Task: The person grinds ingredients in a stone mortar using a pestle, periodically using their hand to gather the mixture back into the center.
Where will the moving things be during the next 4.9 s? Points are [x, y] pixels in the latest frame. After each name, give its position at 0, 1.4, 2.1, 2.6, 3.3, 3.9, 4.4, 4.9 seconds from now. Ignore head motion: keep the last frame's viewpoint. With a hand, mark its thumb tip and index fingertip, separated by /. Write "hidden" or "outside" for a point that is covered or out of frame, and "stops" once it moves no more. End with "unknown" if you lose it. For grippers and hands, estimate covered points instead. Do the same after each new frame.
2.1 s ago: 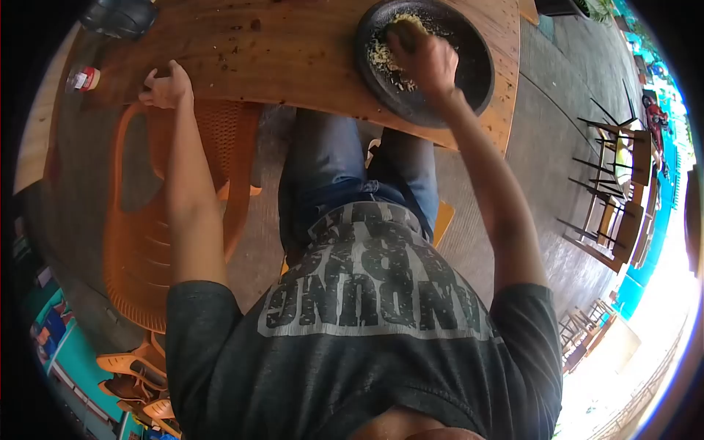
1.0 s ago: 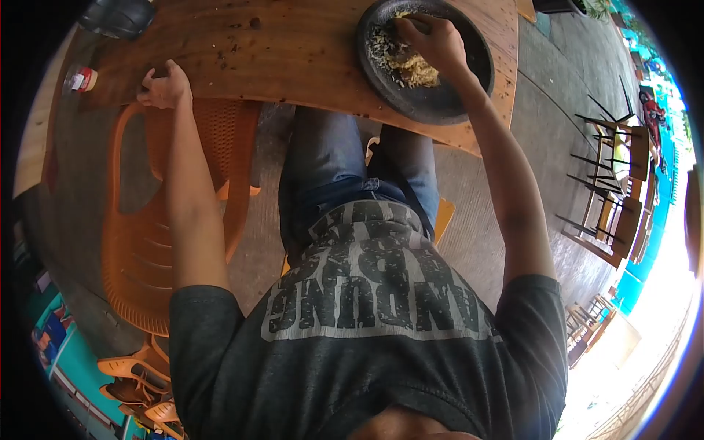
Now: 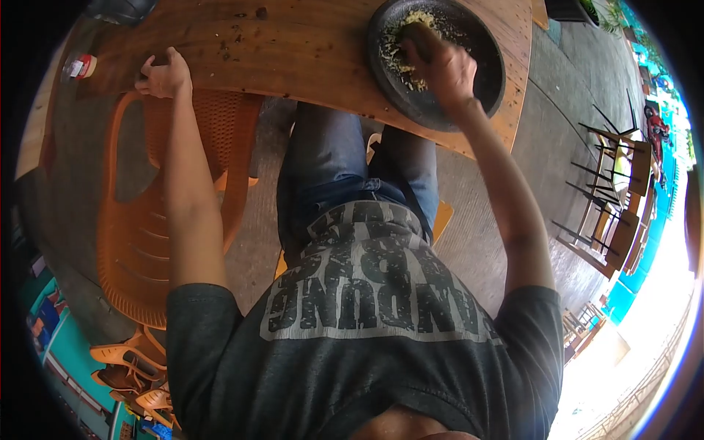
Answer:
stone pestle: [421, 41] [418, 37] [424, 32] [415, 30] [409, 42] [466, 70] [468, 52] [423, 34]
right hand: [406, 43]/[417, 29] [400, 41]/[410, 32] [410, 26]/[417, 20] [399, 30]/[409, 19] [395, 43]/[404, 30] [473, 55]/[468, 56] [472, 38]/[469, 41] [408, 37]/[417, 24]

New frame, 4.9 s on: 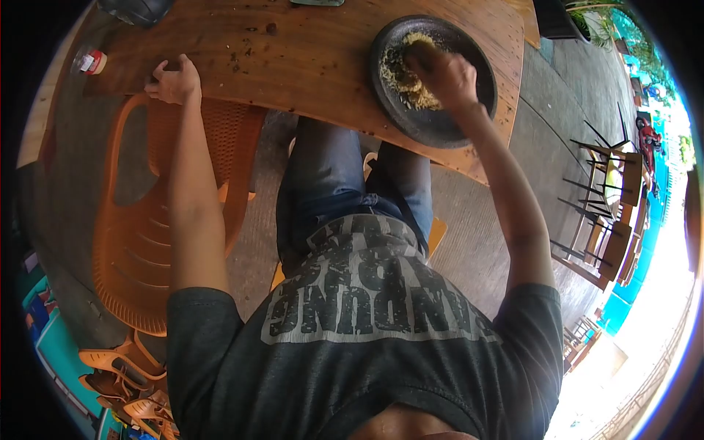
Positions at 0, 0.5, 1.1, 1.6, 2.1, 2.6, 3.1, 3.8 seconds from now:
stone pestle: [421, 56] [434, 48] [428, 51] [418, 65] [420, 47] [414, 57] [408, 54] [404, 60]
right hand: [407, 59]/[416, 46] [426, 42]/[427, 40] [418, 44]/[429, 37] [403, 66]/[412, 59] [410, 43]/[413, 41] [398, 56]/[407, 46] [406, 50]/[412, 44] [391, 62]/[399, 49]

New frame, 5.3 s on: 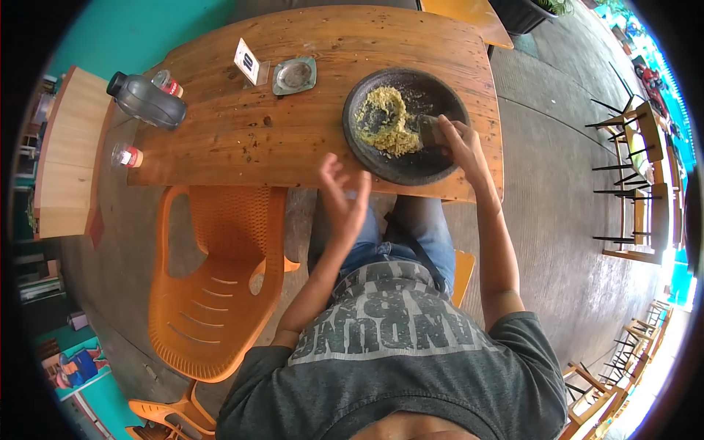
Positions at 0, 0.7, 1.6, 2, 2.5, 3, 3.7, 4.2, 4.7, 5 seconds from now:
stone pestle: [432, 130] [435, 113] [400, 150] [397, 137] [394, 136] [408, 130] [430, 105] [396, 84] [386, 98] [381, 104]
left hand: [365, 173]/[332, 156] [398, 174]/[357, 154] [246, 160]/[229, 160] [212, 145]/[195, 156] [222, 141]/[204, 147] [226, 141]/[209, 147] stops
right hand: [442, 118]/[438, 131] [437, 112]/[439, 103] [407, 167]/[391, 153] [400, 154]/[387, 140] [399, 152]/[384, 137] [413, 144]/[404, 122] [429, 105]/[430, 94] [388, 77]/[397, 77] [384, 98]/[390, 91] [381, 100]/[387, 94]

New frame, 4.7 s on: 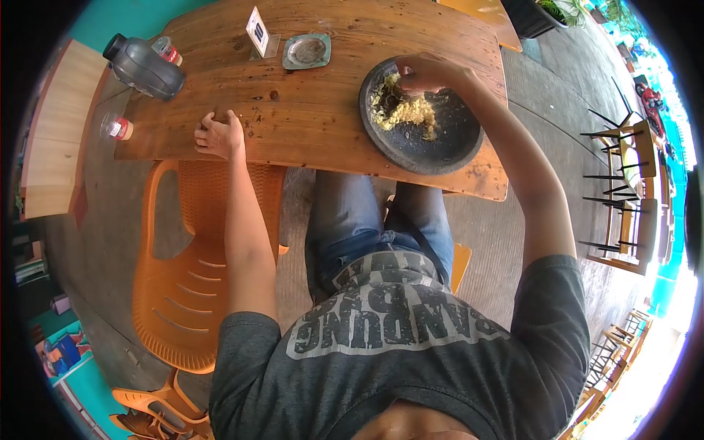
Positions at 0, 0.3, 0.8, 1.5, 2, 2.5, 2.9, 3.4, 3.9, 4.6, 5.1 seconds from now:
stone pestle: [405, 84] [401, 89] [412, 78] [397, 100] [399, 98] [406, 94] [404, 96] [410, 92] [410, 106] [412, 102] [410, 96]
left hand: [229, 112]/[210, 116] [230, 114]/[211, 116] [213, 114]/[201, 119] [213, 116]/[201, 118] [213, 115]/[201, 118] [213, 114]/[203, 118] [196, 121]/[185, 126] [197, 119]/[182, 130] stops
right hand: [403, 84]/[410, 78] [401, 85]/[408, 80] [407, 69]/[414, 73] [391, 102]/[401, 92] [395, 100]/[400, 94] [397, 90]/[402, 88] [394, 85]/[403, 82] [396, 79]/[403, 81] [400, 100]/[407, 97] [400, 98]/[404, 96] [399, 90]/[405, 89]

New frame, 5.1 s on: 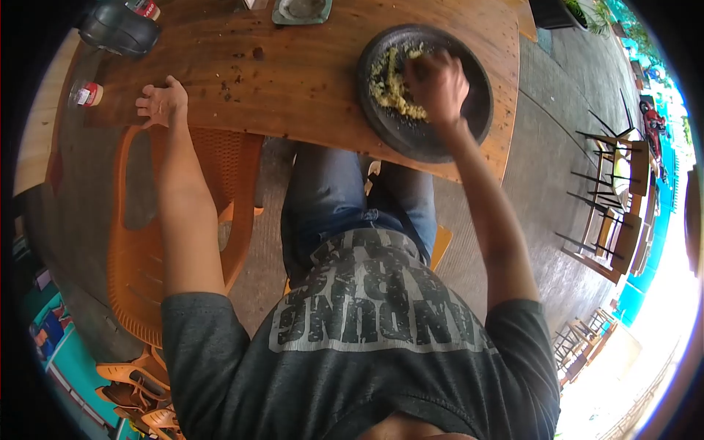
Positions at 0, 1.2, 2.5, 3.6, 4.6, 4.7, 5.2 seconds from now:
stone pestle: [419, 71] [429, 50] [422, 64] [414, 79] [412, 80] [419, 67] [445, 44]
right hand: [407, 63]/[414, 63] [427, 37]/[429, 36] [414, 56]/[418, 53] [402, 73]/[409, 72] [400, 74]/[409, 70] [407, 60]/[414, 58] [438, 31]/[448, 35]

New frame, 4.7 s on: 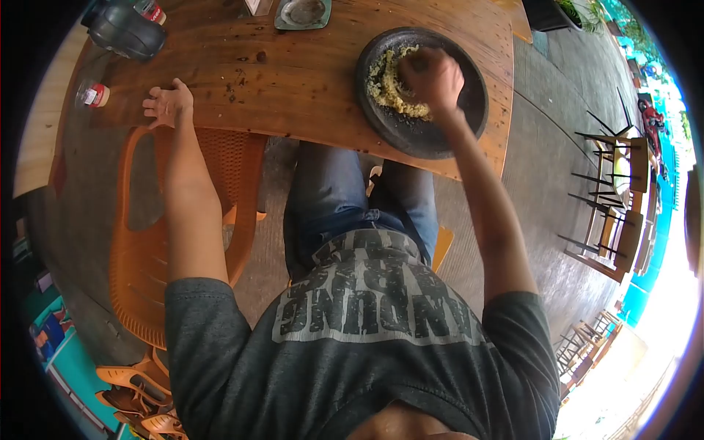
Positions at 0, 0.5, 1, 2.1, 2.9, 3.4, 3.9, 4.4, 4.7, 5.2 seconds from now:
stone pestle: [415, 67] [439, 45] [425, 47] [398, 60] [388, 73] [383, 84] [384, 99] [418, 71] [422, 70] [401, 90]
right hand: [402, 61]/[410, 59] [432, 33]/[442, 37] [411, 43]/[423, 41] [383, 53]/[391, 48] [374, 72]/[375, 67] [371, 85]/[373, 80] [375, 99]/[380, 94] [410, 63]/[415, 63] [410, 61]/[420, 62] [384, 88]/[397, 89]

